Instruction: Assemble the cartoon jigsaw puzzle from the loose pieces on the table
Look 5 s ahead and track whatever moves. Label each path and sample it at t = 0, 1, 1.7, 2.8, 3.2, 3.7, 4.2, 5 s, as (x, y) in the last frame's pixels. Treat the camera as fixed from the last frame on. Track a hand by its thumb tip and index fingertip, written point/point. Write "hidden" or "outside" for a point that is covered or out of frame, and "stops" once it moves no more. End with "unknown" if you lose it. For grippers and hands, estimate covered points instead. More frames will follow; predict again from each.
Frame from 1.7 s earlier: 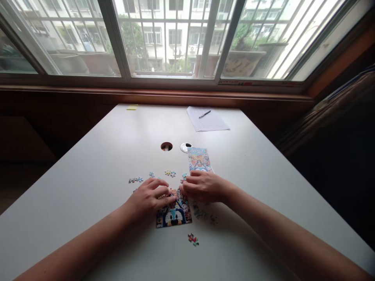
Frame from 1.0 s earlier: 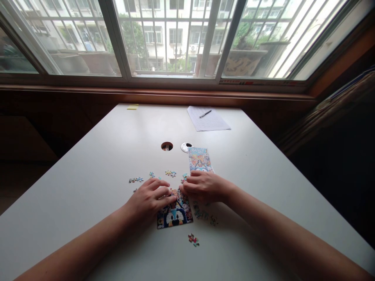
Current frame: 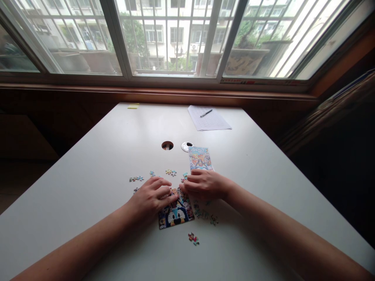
right hand: (187, 191)/(186, 189) (186, 189)/(188, 188) (184, 189)/(187, 189) (182, 184)/(181, 185) stops

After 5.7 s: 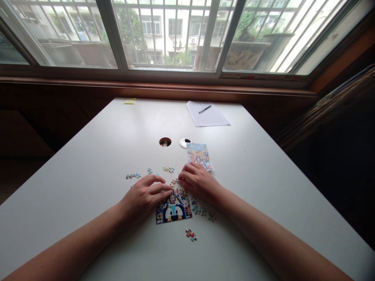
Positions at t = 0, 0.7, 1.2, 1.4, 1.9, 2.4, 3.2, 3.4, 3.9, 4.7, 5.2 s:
left hand: (165, 195)/(174, 192) (156, 185)/(161, 192) (150, 182)/(153, 192) (148, 180)/(150, 192) (148, 178)/(149, 188) (146, 177)/(147, 188) (122, 161)/(126, 170) (116, 160)/(121, 164) (123, 174)/(128, 172) (126, 178)/(130, 175) (127, 178)/(130, 175)
right hand: (180, 179)/(181, 180) (181, 180)/(182, 180) (182, 180)/(182, 180) (183, 178)/(183, 179) (190, 174)/(188, 176) (218, 178)/(213, 176) (221, 182)/(217, 183) stops

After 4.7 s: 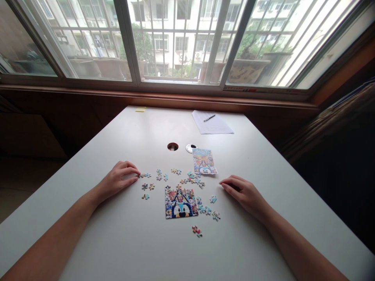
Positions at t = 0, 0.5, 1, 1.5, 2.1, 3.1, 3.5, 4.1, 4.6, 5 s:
right hand: (224, 185)/(220, 186) (224, 186)/(220, 187) (222, 185)/(218, 187) (221, 185)/(217, 186) (221, 198)/(216, 196) (219, 220)/(216, 215) (208, 233)/(196, 225) (200, 240)/(199, 228) (202, 231)/(202, 229) (206, 235)/(201, 232)

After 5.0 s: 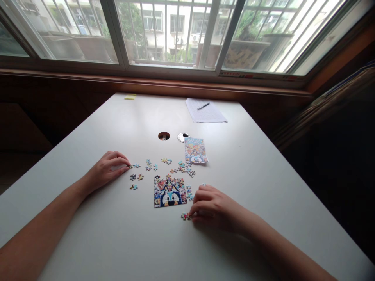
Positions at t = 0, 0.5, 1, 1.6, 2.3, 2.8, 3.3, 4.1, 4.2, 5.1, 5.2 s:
red multicolored puzzle piece: (186, 216) (185, 217) (186, 216) (187, 218) (187, 218) (190, 205) (195, 176) (177, 170) stops
left hand: (128, 168)/(130, 166) (127, 169)/(131, 166) (128, 168)/(130, 166) (128, 168)/(131, 166) (128, 168)/(130, 167) (126, 167)/(131, 164) (151, 202)/(167, 195) (157, 192)/(163, 193) (154, 188)/(159, 190) (147, 173)/(152, 173) (147, 173)/(153, 172)
right hand: (195, 221)/(190, 218) (190, 219)/(188, 216) (191, 214)/(188, 216) (192, 213)/(188, 215) (192, 214)/(190, 217) (196, 205)/(195, 208) (198, 177)/(197, 177) (181, 171)/(181, 170) stops

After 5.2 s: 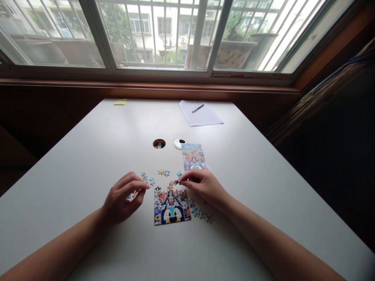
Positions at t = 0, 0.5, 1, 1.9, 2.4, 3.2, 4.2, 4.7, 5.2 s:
red multicolored puzzle piece: (177, 182) (177, 182) (177, 182) (178, 181) (172, 193) (166, 198) (164, 189) stops
left hand: (143, 189)/(149, 190) (143, 189)/(150, 190) (144, 189)/(150, 189) (147, 188)/(153, 189) (154, 196)/(161, 191) (158, 203)/(165, 198) (160, 192)/(162, 187) (159, 192)/(163, 188) (157, 190)/(161, 187)
right hand: (183, 182)/(181, 182) (184, 183)/(181, 182) (183, 182)/(181, 182) (183, 181)/(181, 180) (177, 191)/(178, 190) (170, 199)/(171, 197) (186, 179)/(185, 179) (185, 182)/(184, 182) (178, 198)/(175, 192)

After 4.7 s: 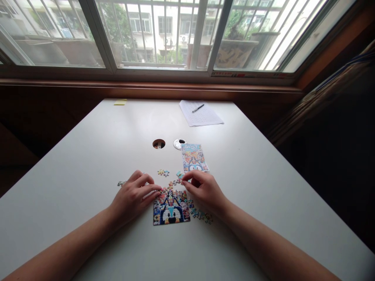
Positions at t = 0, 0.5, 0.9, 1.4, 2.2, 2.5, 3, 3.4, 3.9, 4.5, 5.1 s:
left hand: (158, 192)/(162, 188) (156, 191)/(160, 187) (158, 191)/(161, 189) (158, 191)/(159, 191) (154, 190)/(159, 188) (154, 198)/(162, 192) (155, 197)/(163, 191) (156, 197)/(164, 191) (153, 199)/(161, 193) (154, 202)/(163, 197) (154, 203)/(164, 197)
right hand: (185, 183)/(183, 183) (177, 198)/(174, 192) (176, 199)/(174, 194) (173, 203)/(166, 196) (173, 202)/(167, 192) (174, 202)/(166, 191) (174, 202)/(166, 191) (180, 194)/(173, 189) (182, 190)/(177, 189) (185, 185)/(181, 186) (184, 185)/(180, 186)

